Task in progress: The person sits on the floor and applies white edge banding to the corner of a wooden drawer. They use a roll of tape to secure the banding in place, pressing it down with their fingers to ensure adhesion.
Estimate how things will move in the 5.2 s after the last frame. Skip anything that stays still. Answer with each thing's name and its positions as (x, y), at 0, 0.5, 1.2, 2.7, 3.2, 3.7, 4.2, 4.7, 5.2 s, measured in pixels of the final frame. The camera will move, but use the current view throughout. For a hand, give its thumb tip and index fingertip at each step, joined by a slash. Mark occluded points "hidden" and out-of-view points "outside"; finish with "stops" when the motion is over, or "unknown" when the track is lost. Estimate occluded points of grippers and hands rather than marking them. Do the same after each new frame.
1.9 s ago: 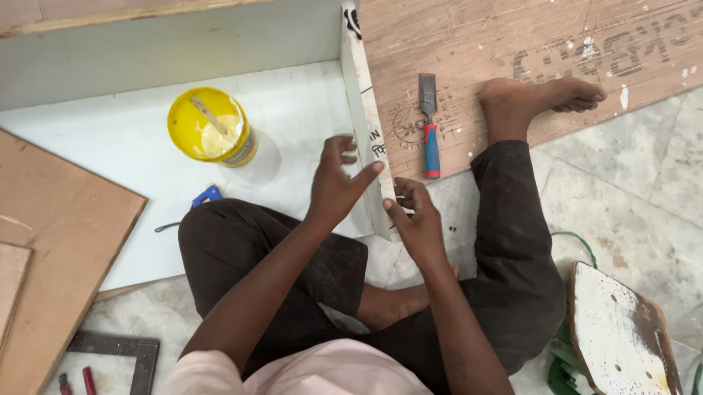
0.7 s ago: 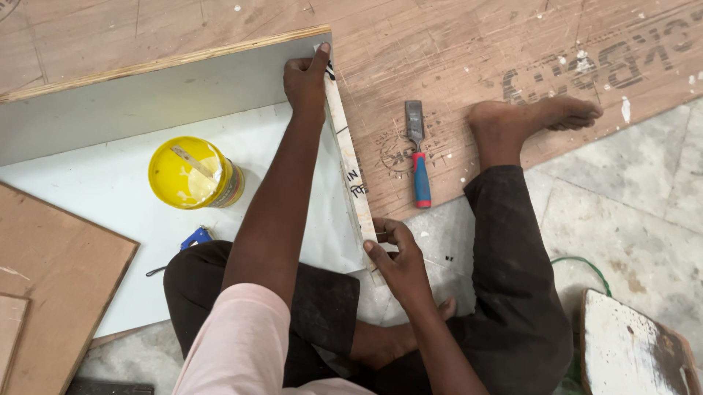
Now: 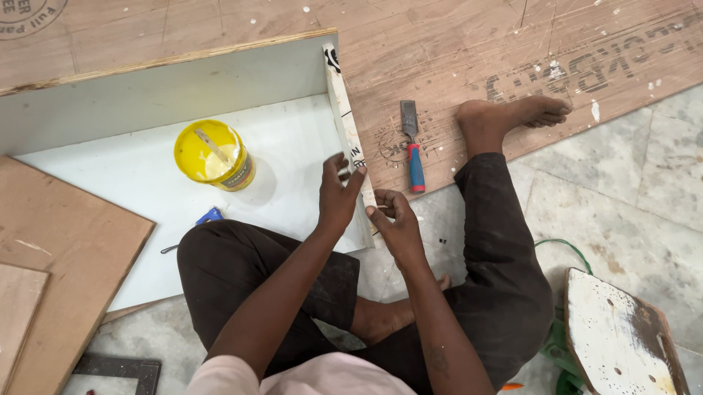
left hand: (363, 170)/(342, 155) (344, 84)/(323, 82) (347, 116)/(330, 105) (316, 78)/(311, 90) (337, 50)/(320, 64) (361, 162)/(341, 155) (326, 217)/(320, 237) (368, 219)/(343, 198) (345, 236)/(338, 231)
right hand: (367, 208)/(375, 192) (365, 203)/(371, 191) (365, 207)/(369, 195) (342, 74)/(353, 85) (344, 127)/(355, 118) (409, 241)/(405, 242) (349, 186)/(367, 164) (409, 247)/(405, 255) (384, 250)/(385, 230)

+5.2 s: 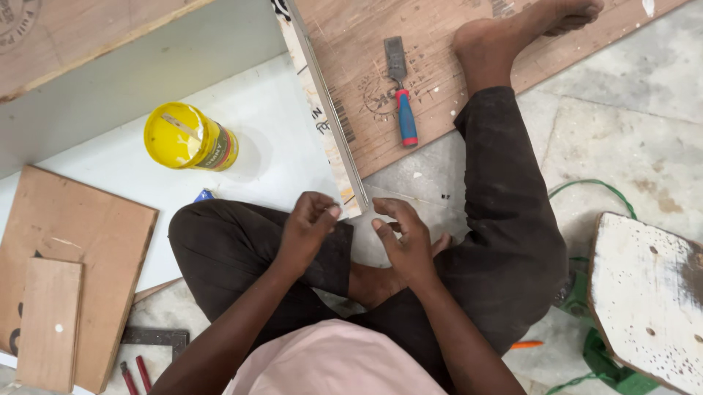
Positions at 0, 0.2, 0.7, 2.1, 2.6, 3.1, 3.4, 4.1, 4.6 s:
white edge banding strip with black print: (315, 106) (318, 105) (315, 103) (321, 109) (321, 105) (337, 110) (340, 115) stops
left hand: (336, 211)/(332, 206) (352, 208)/(343, 196) (348, 204)/(338, 192) (350, 206)/(343, 194) (344, 172)/(331, 157) (310, 21)/(301, 24) (302, 6)/(305, 12) stops
right hand: (374, 222)/(376, 201) (369, 226)/(365, 201) (375, 225)/(363, 208) (379, 230)/(370, 213) (390, 197)/(394, 183) (324, 81)/(331, 67) (313, 62)/(320, 44) stops

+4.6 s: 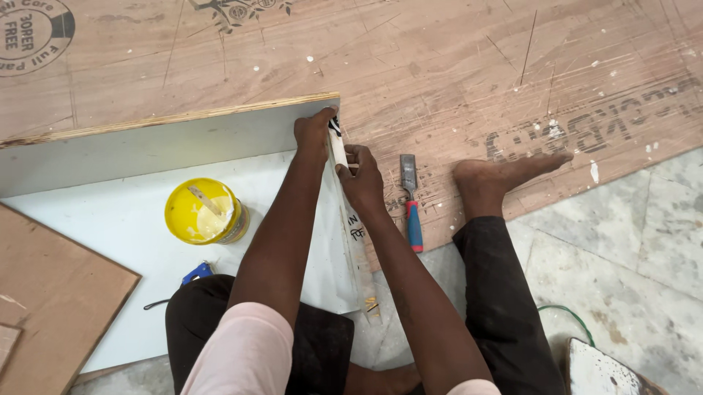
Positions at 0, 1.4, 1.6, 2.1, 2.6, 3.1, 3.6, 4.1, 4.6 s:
white edge banding strip with black print: (353, 213) (353, 211) (352, 212) (356, 212) (357, 214) (355, 217) (352, 212) (352, 213) (356, 230)
left hand: (334, 107)/(333, 115) (328, 185)/(317, 182) (337, 141)/(326, 143) (338, 107)/(335, 123) (326, 132)/(325, 136) (335, 114)/(330, 129) (335, 107)/(333, 127) (341, 114)/(330, 122) (377, 300)/(351, 269)
right hand: (338, 166)/(347, 148) (389, 214)/(390, 233) (356, 202)/(363, 200) (343, 184)/(354, 175) (349, 184)/(355, 176) (346, 140)/(347, 134) (341, 170)/(356, 159) (371, 286)/(384, 252) (348, 204)/(366, 187)

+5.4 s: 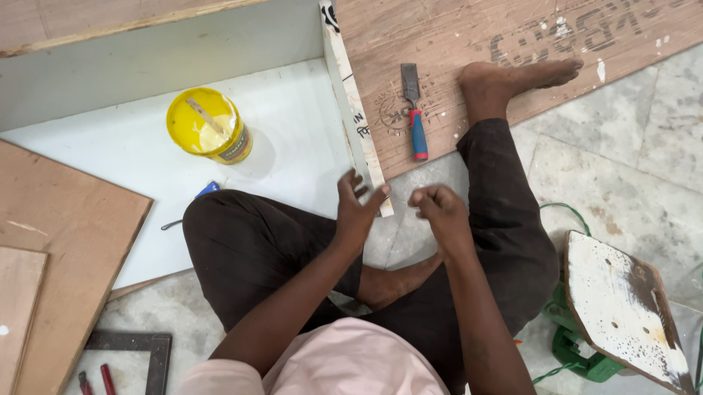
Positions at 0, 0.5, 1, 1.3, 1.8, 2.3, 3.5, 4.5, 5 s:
left hand: (386, 189)/(352, 171) (334, 224)/(333, 246) (310, 230)/(346, 238) (285, 212)/(290, 228) (297, 202)/(286, 182) (302, 215)/(291, 203) (349, 257)/(347, 233) (337, 237)/(330, 239) (165, 191)/(150, 196)
right hand: (418, 194)/(415, 198) (427, 192)/(426, 219) (314, 290)/(310, 247) (362, 285)/(365, 276) (341, 208)/(327, 191) (278, 211)/(298, 211) (228, 301)/(198, 271) (255, 179)/(267, 178) (282, 215)/(281, 205)

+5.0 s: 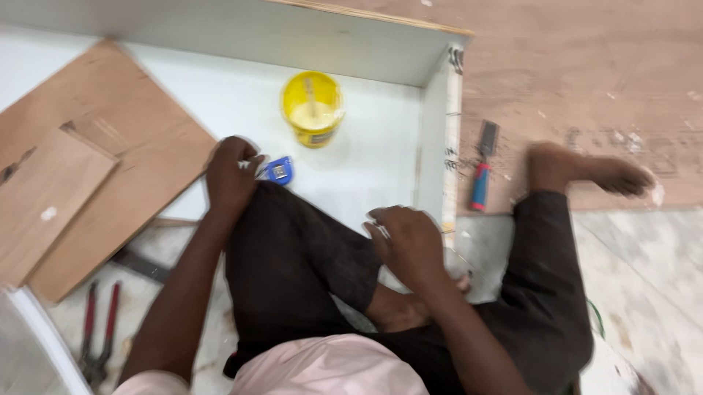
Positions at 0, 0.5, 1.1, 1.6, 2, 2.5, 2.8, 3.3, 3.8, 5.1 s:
white edge banding strip with black print: (451, 146) (451, 146) (470, 132) (468, 141) (468, 147) (466, 146) (462, 152) (461, 144) stops
left hand: (264, 157)/(249, 156) (457, 176)/(430, 150) (475, 145)/(452, 118) (462, 221)/(444, 185) (466, 182)/(445, 150) (468, 181)/(447, 151) (466, 187)/(443, 161) (470, 124)/(453, 112) (470, 58)/(456, 59) (460, 206)/(435, 184)
right hand: (370, 225)/(375, 215) (476, 205)/(476, 194) (467, 207)/(475, 187) (475, 207)/(469, 193) (461, 208)/(466, 194) (458, 258)/(474, 231) (462, 228)/(470, 210) (451, 214)/(466, 194) (451, 212)/(464, 192) (488, 179)/(485, 172)

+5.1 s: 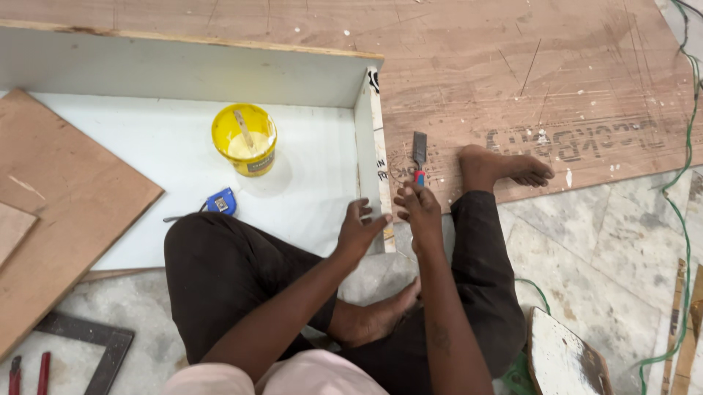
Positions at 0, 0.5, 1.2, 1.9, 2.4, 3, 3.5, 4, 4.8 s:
white edge banding strip with black print: (380, 158) (387, 165) (383, 162) (392, 150) stops
left hand: (389, 217)/(366, 200) (396, 228)/(370, 191) (390, 221)/(366, 186) (289, 195)/(313, 201) (240, 196)/(251, 209) (293, 192)/(287, 188) (318, 199)/(310, 198) (266, 151)/(319, 142) (259, 155)/(318, 153)
right hand: (407, 189)/(406, 183) (379, 99)/(383, 101) (390, 82)/(390, 84) (297, 230)/(297, 201) (302, 211)/(308, 186) (316, 224)/(338, 188) (316, 221)/(340, 188) (298, 240)/(307, 195) (337, 239)/(353, 203)

